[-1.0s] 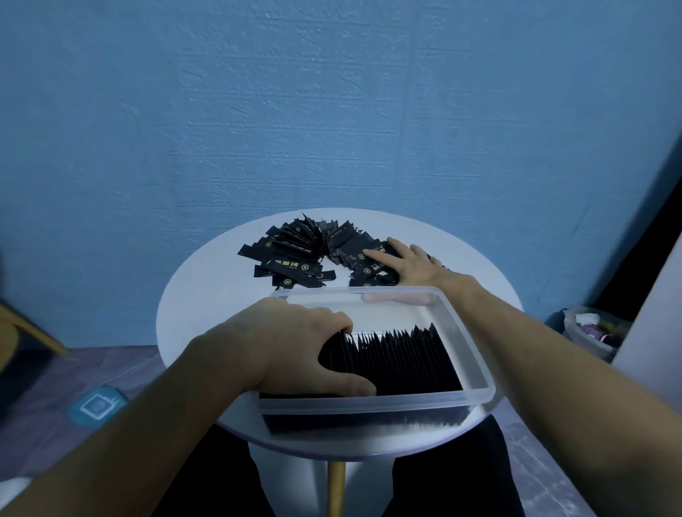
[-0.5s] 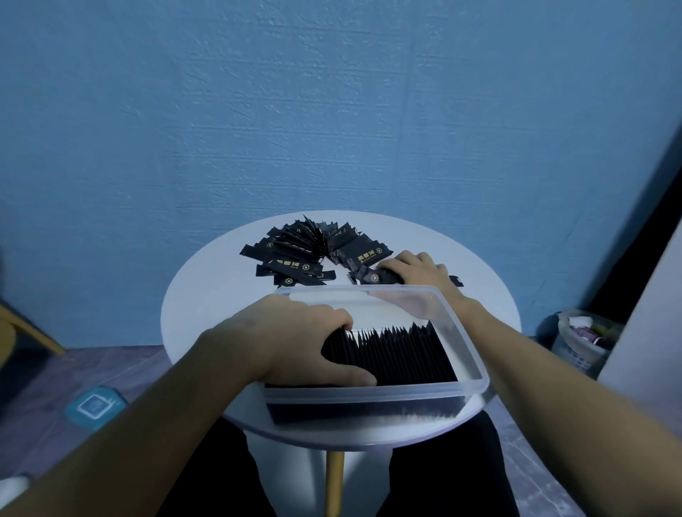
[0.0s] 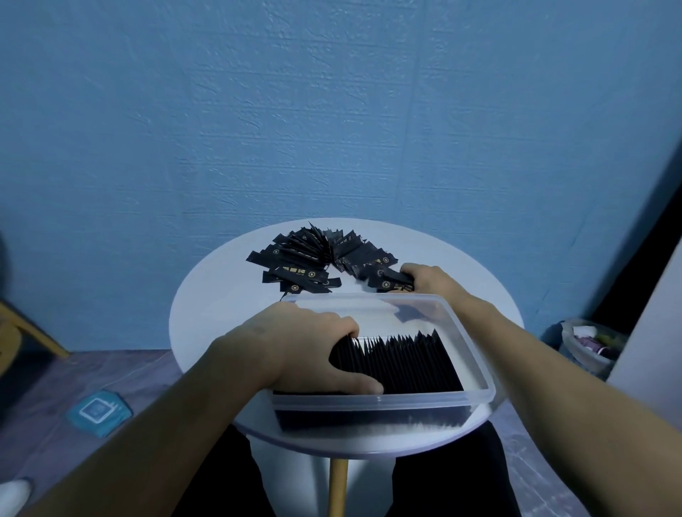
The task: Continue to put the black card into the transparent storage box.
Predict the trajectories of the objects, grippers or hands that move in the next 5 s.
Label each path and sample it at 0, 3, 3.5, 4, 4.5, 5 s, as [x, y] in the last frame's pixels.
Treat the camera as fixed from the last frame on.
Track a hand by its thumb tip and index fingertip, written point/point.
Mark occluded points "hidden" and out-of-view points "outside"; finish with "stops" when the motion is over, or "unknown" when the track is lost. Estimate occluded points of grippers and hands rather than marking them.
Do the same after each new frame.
row of upright black cards: [373, 367] [366, 367] [364, 366] [362, 365] [360, 359] [364, 366]
small bunch of black cards: [394, 280] [371, 318] [386, 347] [367, 334] [353, 334] [366, 338]
right hand: [394, 305]/[406, 293] [373, 328]/[372, 306] [380, 290]/[385, 299] [352, 332]/[362, 318] [361, 352]/[378, 352] [377, 351]/[380, 337]

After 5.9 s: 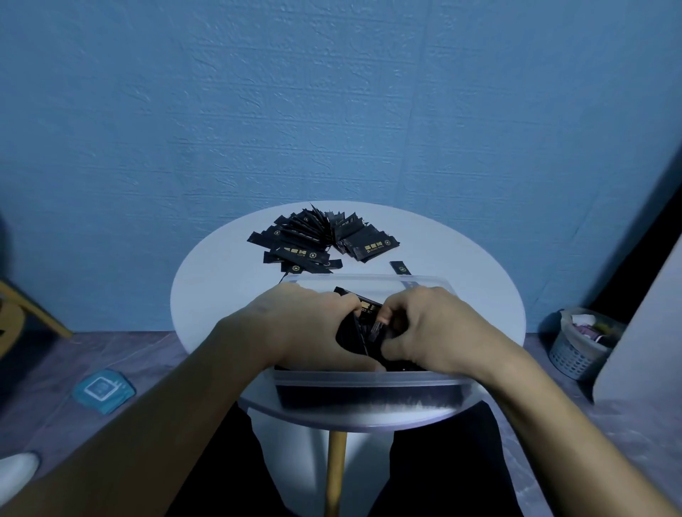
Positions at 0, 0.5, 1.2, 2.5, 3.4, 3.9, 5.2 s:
small bunch of black cards: [369, 318] [397, 319] [362, 305] hidden hidden hidden hidden
left hand: [387, 367]/[354, 321] [381, 365]/[359, 318] [391, 371]/[363, 319] [390, 372]/[363, 320] [401, 366]/[362, 330] [397, 370]/[358, 329] [388, 365]/[367, 318]
right hand: [380, 350]/[383, 331] [394, 279]/[407, 287] [372, 348]/[379, 346] [399, 299]/[413, 296] [373, 321]/[381, 323] [391, 304]/[382, 291] [390, 296]/[398, 298]

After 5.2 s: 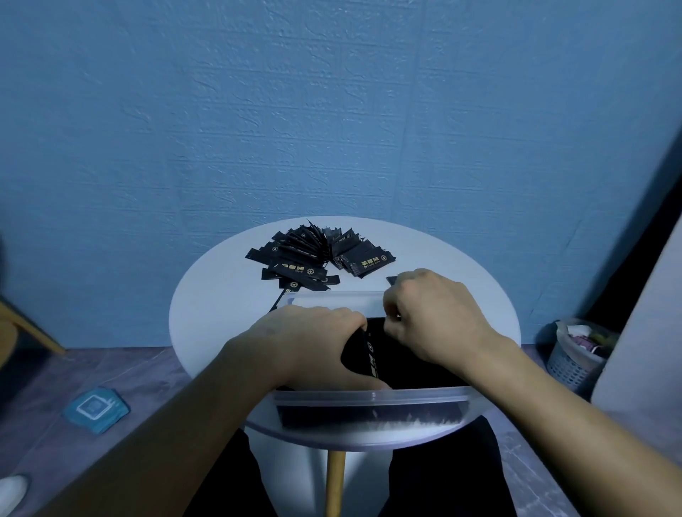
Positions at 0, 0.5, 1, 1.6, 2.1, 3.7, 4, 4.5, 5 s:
right hand: [387, 312]/[394, 314] [400, 377]/[395, 351] [389, 360]/[390, 358] [377, 370]/[383, 364] [391, 314]/[391, 311] [393, 353]/[390, 356] [395, 367]/[383, 360] [390, 313]/[397, 305] [389, 309]/[402, 303]

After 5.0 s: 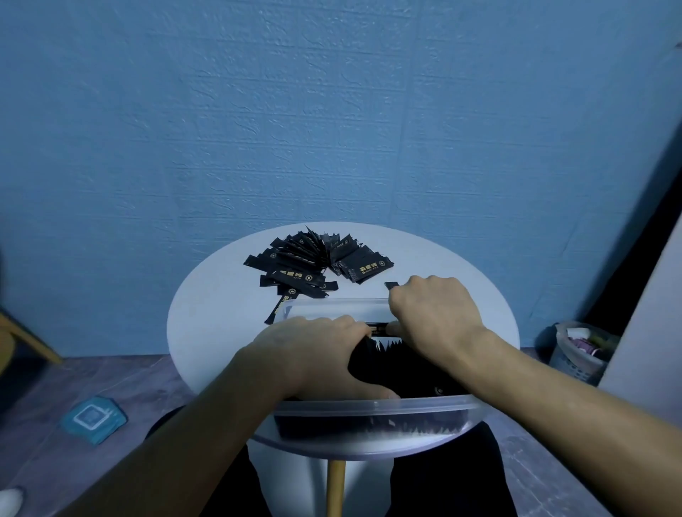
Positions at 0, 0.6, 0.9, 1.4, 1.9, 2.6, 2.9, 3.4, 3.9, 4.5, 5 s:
left hand: [394, 399]/[373, 341] [385, 393]/[366, 342] [402, 400]/[366, 352] [410, 394]/[375, 332] [404, 394]/[379, 342] [404, 395]/[380, 340] [408, 397]/[378, 351] [410, 394]/[390, 316] [421, 390]/[386, 349] [412, 396]/[382, 346] [411, 392]/[383, 343]
right hand: [388, 316]/[400, 310] [392, 294]/[399, 299] [399, 347]/[415, 362] [396, 360]/[398, 374] [429, 343]/[432, 337] [422, 344]/[447, 337] [408, 339]/[436, 342] [383, 350]/[416, 373] [392, 358]/[419, 370] [447, 351]/[467, 334] [440, 330]/[450, 324]

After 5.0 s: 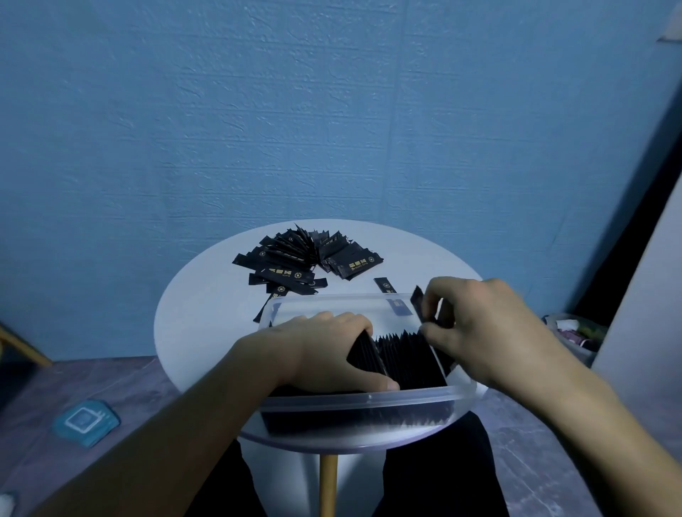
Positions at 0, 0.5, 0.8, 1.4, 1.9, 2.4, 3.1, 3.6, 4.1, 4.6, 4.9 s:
transparent plastic storage box: [361, 360] [361, 360] [361, 360] [361, 360] [361, 360] [337, 363] [331, 361] stops
row of upright black cards: [363, 358] [363, 356] [369, 353] [367, 354] [364, 355] [345, 360] [336, 356] stops
single black card: [390, 294] [390, 294] [390, 294] [390, 294] [390, 294] [388, 291] [401, 289] [353, 340] [356, 345] hidden hidden
left hand: [396, 385]/[370, 337] [403, 383]/[378, 339] [407, 380]/[373, 352] [401, 385]/[383, 347] [396, 385]/[378, 345] [373, 386]/[358, 341] [364, 384]/[351, 340] [367, 385]/[347, 354] [383, 369]/[352, 343] [375, 372]/[352, 334] [373, 373]/[351, 336]
right hand: [425, 323]/[434, 317] [389, 351]/[392, 351] [402, 356]/[393, 358] [403, 332]/[385, 331] [400, 331]/[381, 334] [406, 292]/[394, 296] [407, 287]/[417, 293] [362, 353]/[371, 357] [388, 349]/[371, 362] [398, 318]/[379, 322] [393, 320]/[388, 332]

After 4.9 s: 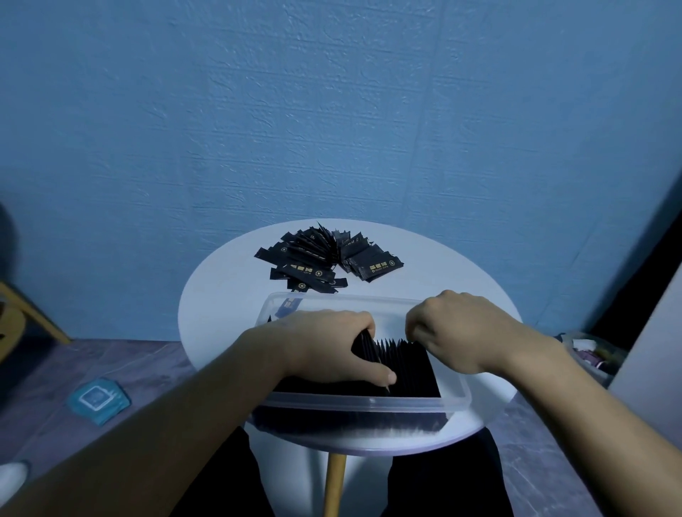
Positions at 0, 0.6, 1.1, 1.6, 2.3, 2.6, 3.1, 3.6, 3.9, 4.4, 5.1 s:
handful of black cards: [374, 262] [374, 262] [362, 260] [366, 264] [398, 259] [426, 231] [408, 311] [397, 332] [393, 331] [410, 335] [411, 340]
left hand: [396, 378]/[373, 339] [393, 378]/[377, 337] [395, 378]/[380, 336] [395, 376]/[381, 335] [394, 379]/[378, 339] [395, 379]/[379, 341] [395, 379]/[376, 347] [393, 380]/[381, 351] [394, 381]/[376, 351] stops
right hand: [417, 326]/[410, 337] [395, 278]/[384, 280] [380, 280]/[352, 233] [386, 285]/[355, 255] [399, 278]/[403, 268] [416, 257]/[427, 252] [393, 331]/[406, 296] [393, 335]/[407, 273] [386, 341]/[396, 320] [405, 353]/[403, 339] [394, 339]/[393, 327]

